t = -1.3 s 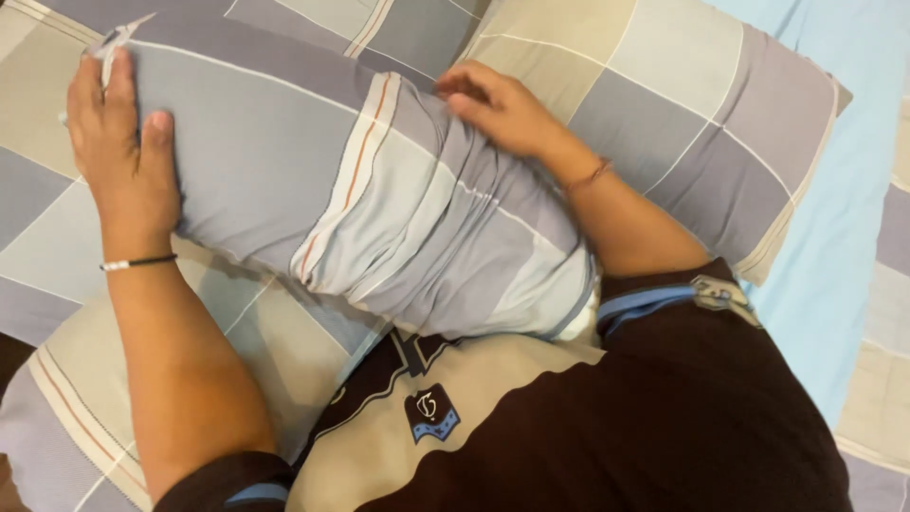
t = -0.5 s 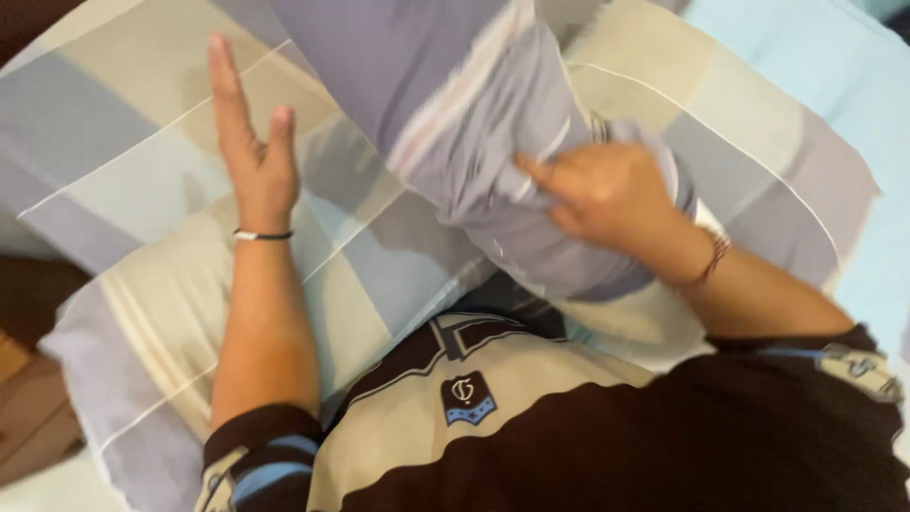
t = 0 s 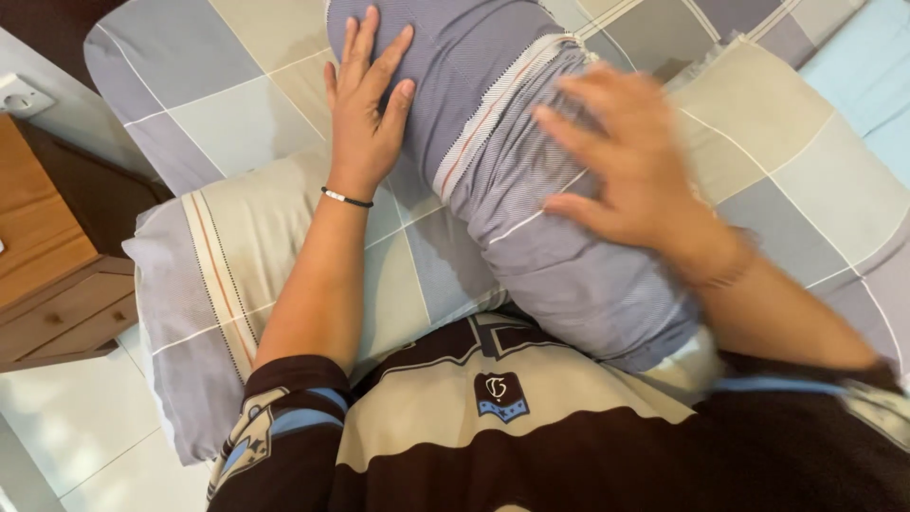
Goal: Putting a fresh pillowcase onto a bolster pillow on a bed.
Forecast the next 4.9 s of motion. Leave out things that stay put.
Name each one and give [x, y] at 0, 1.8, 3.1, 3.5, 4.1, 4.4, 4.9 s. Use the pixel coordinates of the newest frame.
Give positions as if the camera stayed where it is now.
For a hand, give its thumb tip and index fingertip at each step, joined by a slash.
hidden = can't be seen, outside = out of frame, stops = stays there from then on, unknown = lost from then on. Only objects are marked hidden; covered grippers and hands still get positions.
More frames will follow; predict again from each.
white bolster pillow: [540, 199] [485, 179] [473, 205] [476, 208] [487, 197] [510, 209] [577, 174]
purple-grey checked bolster pillowcase: [512, 164] [463, 158] [450, 181] [454, 190] [473, 184] [481, 180] [546, 138]
left hand: [411, 83]/[408, 35] [391, 9]/outside unknown
right hand: [539, 211]/[532, 137] [499, 76]/[491, 63] [532, 177]/[536, 181] [579, 292]/[587, 282] [516, 310]/[546, 301] [626, 170]/[618, 162] [693, 202]/[695, 164]

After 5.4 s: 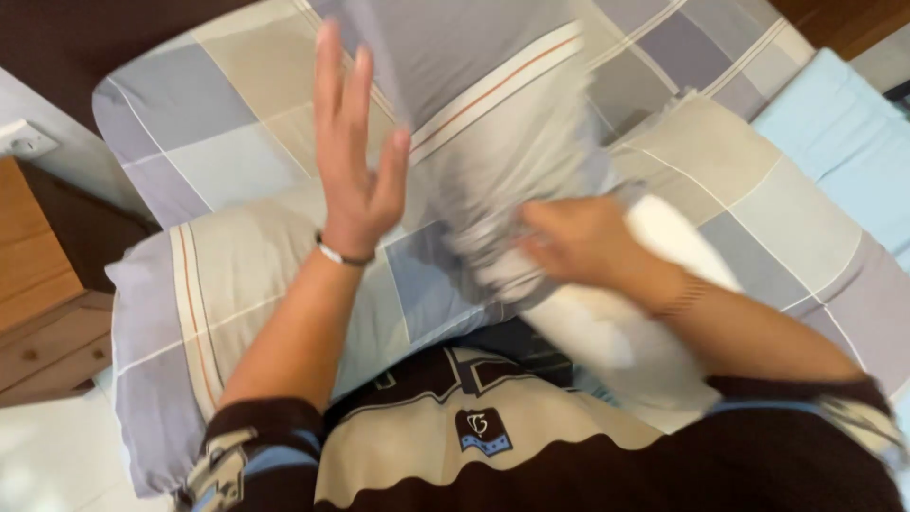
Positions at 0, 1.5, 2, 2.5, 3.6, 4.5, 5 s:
white bolster pillow: [547, 228] [487, 253] [487, 269] [495, 252] [535, 188] [460, 209] [480, 225]
purple-grey checked bolster pillowcase: [491, 121] [436, 197] [445, 209] [455, 203] [402, 103] [399, 158] [441, 187]
right hand: [525, 241]/[535, 225] [558, 275]/[572, 230] [565, 285]/[560, 281] [583, 344]/[586, 324] [545, 197]/[594, 174] [531, 169]/[526, 169] [624, 286]/[643, 290]

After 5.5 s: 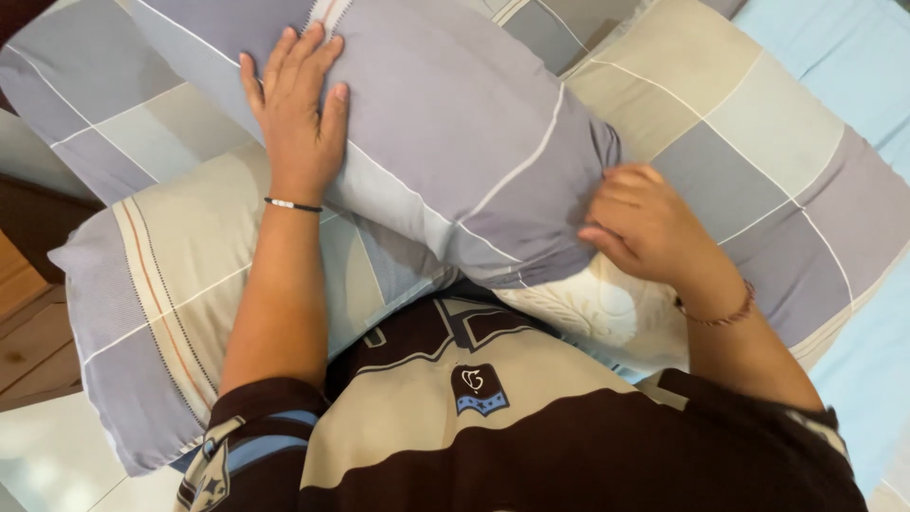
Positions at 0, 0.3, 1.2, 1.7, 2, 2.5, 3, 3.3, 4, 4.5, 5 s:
white bolster pillow: [469, 171] [474, 171] [475, 174] [414, 190] [413, 178] [424, 180] [428, 181] [420, 160] [477, 72] [352, 109] [355, 123]
purple-grey checked bolster pillowcase: [419, 128] [415, 126] [380, 121] [330, 154] [336, 132] [374, 144] [375, 148] [371, 130] outside [209, 26] [218, 32]
left hand: [342, 87]/[338, 44] [342, 97]/[326, 41] [438, 255]/[444, 211] unknown
right hand: [577, 235]/[600, 227] [636, 232]/[637, 218] [543, 202]/[508, 96] [458, 262]/[421, 171] [499, 124]/[466, 63] [552, 216]/[547, 185] [608, 208]/[590, 185] [562, 127]/[543, 125] outside [331, 35]/[285, 7] [344, 42]/outside

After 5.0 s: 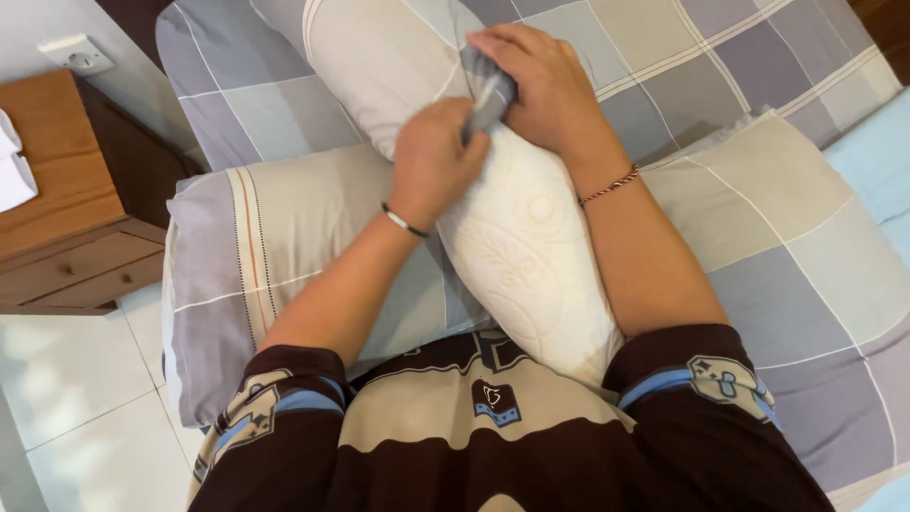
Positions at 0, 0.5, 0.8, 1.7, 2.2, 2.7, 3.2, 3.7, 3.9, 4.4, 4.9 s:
white bolster pillow: [483, 164] [508, 173] [512, 172] [518, 176] [470, 178] [456, 189] [454, 181] [481, 182] [494, 189] [518, 183] [504, 183]
purple-grey checked bolster pillowcase: [398, 64] [442, 77] [441, 82] [433, 59] [374, 23] [364, 56] [353, 74] [410, 66] [424, 91] [448, 82] [430, 81]
left hand: [479, 134]/[474, 109] [488, 168]/[485, 135] [504, 191]/[505, 174] [439, 175]/[433, 117] [395, 33]/[401, 12] [441, 95]/[446, 86] [464, 114]/[472, 104] [444, 159]/[449, 119] [513, 214]/[522, 187] [479, 245]/[476, 223] [443, 232]/[423, 188]
right hand: [496, 94]/[477, 48] [554, 108]/[555, 89] [579, 97]/[574, 78] [613, 168]/[593, 159] [472, 185]/[501, 106] [429, 204]/[461, 177] [452, 83]/[446, 63] [557, 159]/[543, 135] [569, 151]/[567, 133] [594, 156]/[595, 151] [652, 232]/[634, 221]

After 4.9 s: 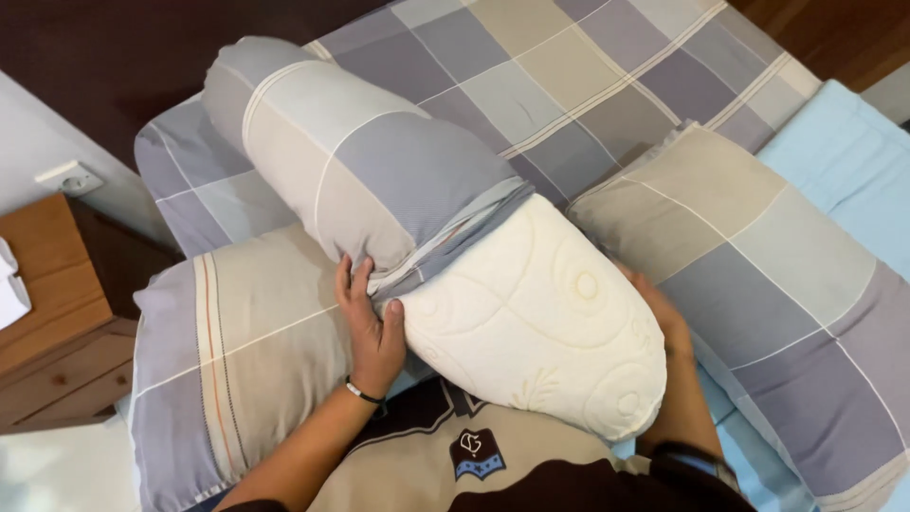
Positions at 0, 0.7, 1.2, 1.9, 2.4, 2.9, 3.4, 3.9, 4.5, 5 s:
white bolster pillow: [448, 242] [522, 197] [489, 219] [505, 223] [506, 233] [522, 223] [514, 221] [475, 203] [486, 219] [487, 216]
purple-grey checked bolster pillowcase: [363, 164] [414, 102] [407, 116] [422, 120] [433, 128] [451, 130] [477, 126] [455, 83] [464, 114] [468, 148]
left hand: [394, 300]/[368, 263] [517, 134]/[518, 118] [447, 150]/[446, 138] [484, 214]/[487, 204] [496, 238]/[488, 230] [490, 263]/[475, 256] [483, 245]/[471, 239] [414, 187]/[410, 171] [432, 243]/[446, 209] [452, 288]/[470, 270]
right hand: [597, 263]/[580, 254] [649, 295]/[637, 276] [501, 248]/[495, 199] [529, 229]/[533, 211] [535, 217]/[544, 212] [589, 166]/[589, 160] [569, 255]/[596, 248] [474, 185]/[469, 166] [533, 195]/[521, 168] [558, 250]/[563, 242]

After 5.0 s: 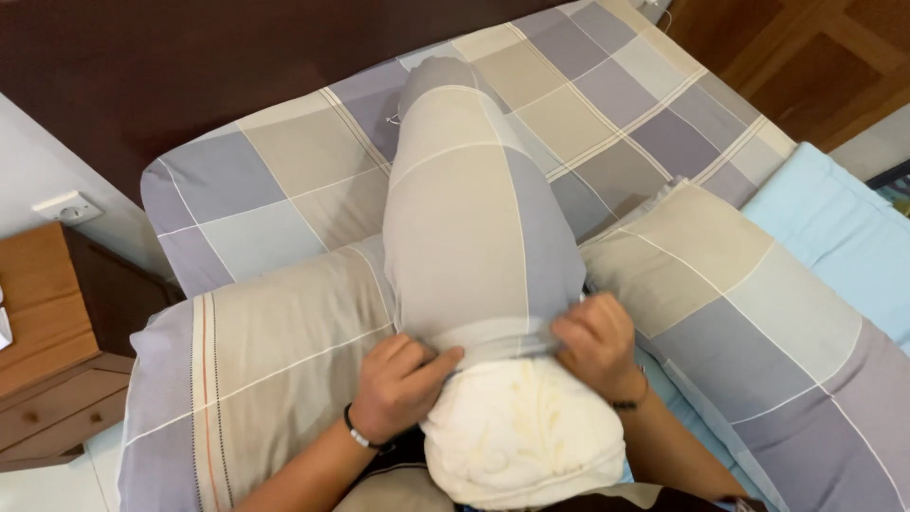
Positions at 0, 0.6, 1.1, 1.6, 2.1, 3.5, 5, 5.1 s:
white bolster pillow: [483, 292] [478, 297] [397, 303] [305, 294] [232, 285] [236, 310] [226, 363] [223, 346]
purple-grey checked bolster pillowcase: [469, 220] [462, 225] [357, 177] [306, 150] [257, 147] [232, 179] [231, 261] [226, 249]
left hand: [440, 366]/[461, 352] [397, 384]/[413, 371] [331, 376]/[335, 355] [264, 242]/[271, 206] [192, 205]/[187, 186] [213, 229]/[215, 189] [81, 348]/[69, 314] [74, 322]/[77, 287]
right hand: [555, 330]/[561, 325] [576, 352]/[562, 325] [474, 382]/[429, 274] [367, 266]/[336, 233] [135, 363]/[156, 267] [262, 222]/[261, 209] [334, 317]/[332, 301] [335, 301]/[330, 277]

